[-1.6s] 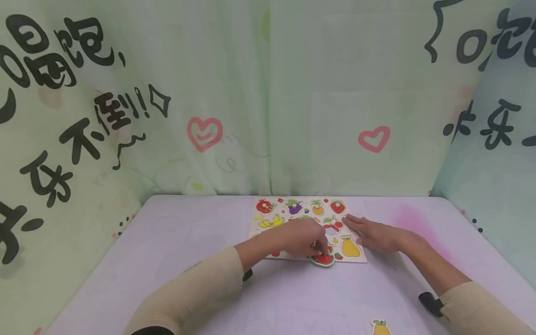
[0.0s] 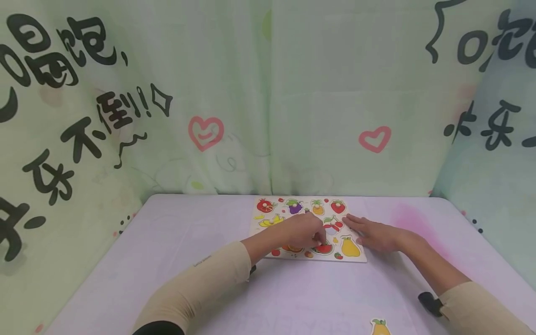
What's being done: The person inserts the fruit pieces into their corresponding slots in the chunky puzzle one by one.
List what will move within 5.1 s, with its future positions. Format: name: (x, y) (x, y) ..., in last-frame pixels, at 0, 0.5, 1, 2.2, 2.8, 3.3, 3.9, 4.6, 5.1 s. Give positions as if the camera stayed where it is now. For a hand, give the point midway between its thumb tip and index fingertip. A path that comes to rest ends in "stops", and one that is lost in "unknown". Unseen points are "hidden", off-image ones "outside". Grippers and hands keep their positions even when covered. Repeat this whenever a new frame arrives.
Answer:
yellow pear puzzle piece: (380, 329) (380, 329) (380, 329) (380, 329) hidden hidden (358, 296) (345, 255) (350, 249)
left hand: (329, 245) (328, 246) (333, 255) (377, 320) outside (385, 333) (362, 289) (351, 251) (354, 245)

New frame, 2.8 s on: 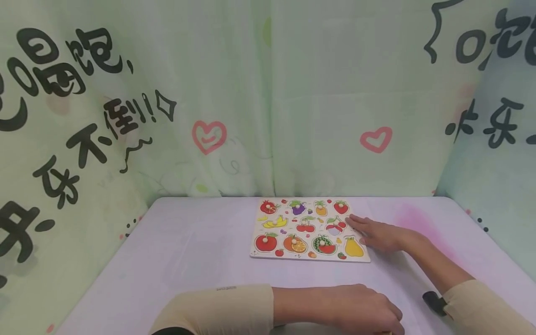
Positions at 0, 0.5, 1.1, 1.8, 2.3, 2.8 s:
yellow pear puzzle piece: hidden hidden (362, 296) (349, 255) (353, 250) (354, 250)
left hand: outside (389, 332) (366, 289) (354, 251) (357, 246) (362, 246)

